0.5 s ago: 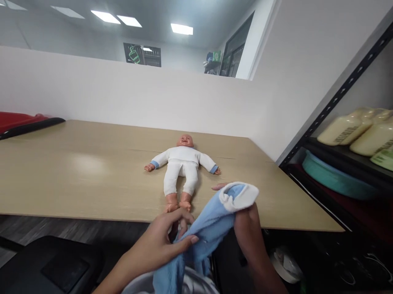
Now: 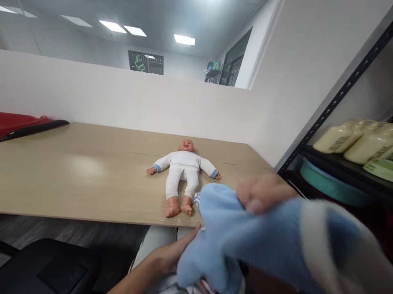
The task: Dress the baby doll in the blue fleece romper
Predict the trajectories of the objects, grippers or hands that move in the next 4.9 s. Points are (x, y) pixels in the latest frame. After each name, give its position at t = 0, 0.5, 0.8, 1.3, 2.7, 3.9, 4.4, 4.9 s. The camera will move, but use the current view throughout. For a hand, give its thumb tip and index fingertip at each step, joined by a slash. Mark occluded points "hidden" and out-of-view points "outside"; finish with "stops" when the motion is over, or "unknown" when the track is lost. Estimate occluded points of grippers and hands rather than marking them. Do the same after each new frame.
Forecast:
blue fleece romper: (230, 235) (189, 244) (191, 234) (174, 246) (170, 235) (170, 229) (178, 225) (176, 226)
left hand: (201, 223)/(215, 266) (190, 223)/(190, 220) (195, 233)/(198, 224) (178, 225)/(182, 223) (168, 221)/(179, 208) (165, 219)/(169, 226) (164, 215)/(167, 209) (165, 215)/(172, 199)

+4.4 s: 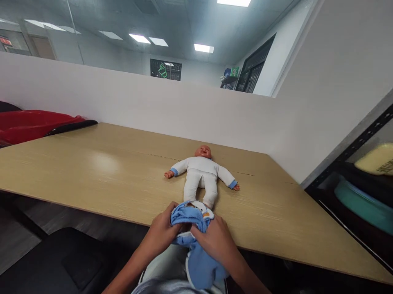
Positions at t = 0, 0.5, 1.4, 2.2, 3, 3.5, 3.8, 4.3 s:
blue fleece romper: (196, 237) (192, 236) (197, 225) (202, 201) (206, 195) (207, 198) (203, 203) (202, 204)
left hand: (183, 224)/(185, 217) (181, 223)/(189, 206) (190, 206)/(191, 199) (186, 178)/(191, 177) (204, 183)/(207, 172) (210, 189)/(215, 186) (197, 206)/(206, 204) (198, 202)/(205, 203)
right hand: (195, 228)/(189, 219) (200, 228)/(194, 207) (197, 213)/(193, 199) (207, 176)/(200, 180) (216, 169)/(214, 173) (219, 199)/(213, 194) (211, 217)/(210, 209) (201, 219)/(201, 208)

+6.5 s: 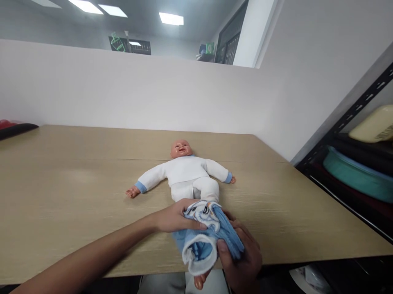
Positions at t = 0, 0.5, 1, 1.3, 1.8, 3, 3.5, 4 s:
baby doll in white outfit: (190, 179) (187, 172) (182, 161) (181, 161) (181, 162) (183, 165) (181, 160) (184, 161)
blue fleece romper: (206, 233) (197, 205) (187, 187) (187, 190) (186, 191) (192, 191) (189, 187) (187, 174)
left hand: (208, 236)/(214, 218) (197, 198)/(200, 194) (188, 178)/(196, 178) (188, 181)/(191, 177) (185, 195)/(190, 179) (187, 186)/(181, 179) (177, 178)/(171, 172) (174, 158)/(172, 162)
right hand: (221, 237)/(219, 239) (212, 204)/(203, 191) (197, 179)/(200, 185) (197, 181)/(200, 183) (201, 188)/(201, 181) (208, 170)/(202, 174) (197, 163)/(197, 165) (193, 155)/(194, 160)

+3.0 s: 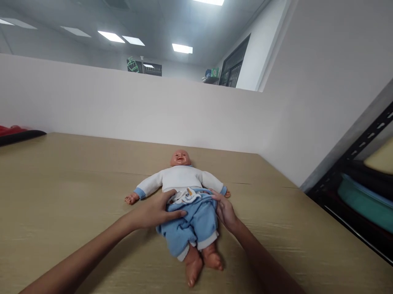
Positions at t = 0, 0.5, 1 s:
blue fleece romper: (192, 216) (188, 211) (187, 195)
left hand: (186, 211)/(180, 201) (176, 200)/(170, 191) (175, 176)/(172, 179)
right hand: (211, 193)/(203, 196) (198, 184)/(199, 185) (195, 174)/(196, 179)

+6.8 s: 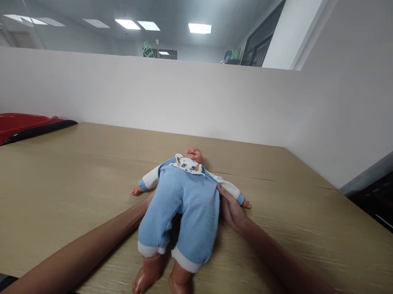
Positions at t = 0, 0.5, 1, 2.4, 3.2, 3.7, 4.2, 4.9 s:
baby doll in white outfit: (187, 180) (189, 182) (197, 185) (188, 183) (186, 185) (187, 186) (191, 185) (192, 187)
blue fleece romper: (184, 200) (186, 203) (197, 208) (189, 202) (185, 203) (186, 207) (190, 206) (186, 208)
right hand: (218, 184)/(211, 181) (219, 184)/(212, 182) (226, 179)/(224, 182) (177, 167)/(167, 168) (168, 164)/(167, 171) (165, 164)/(169, 165) (186, 161)/(185, 160) (209, 184)/(203, 177)

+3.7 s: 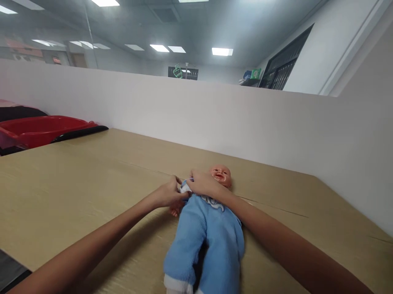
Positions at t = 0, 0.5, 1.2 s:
left hand: (191, 194)/(183, 187) (175, 196)/(170, 193) (175, 187)/(172, 189)
right hand: (188, 181)/(191, 182) (208, 180)/(207, 179) (236, 212)/(228, 202)

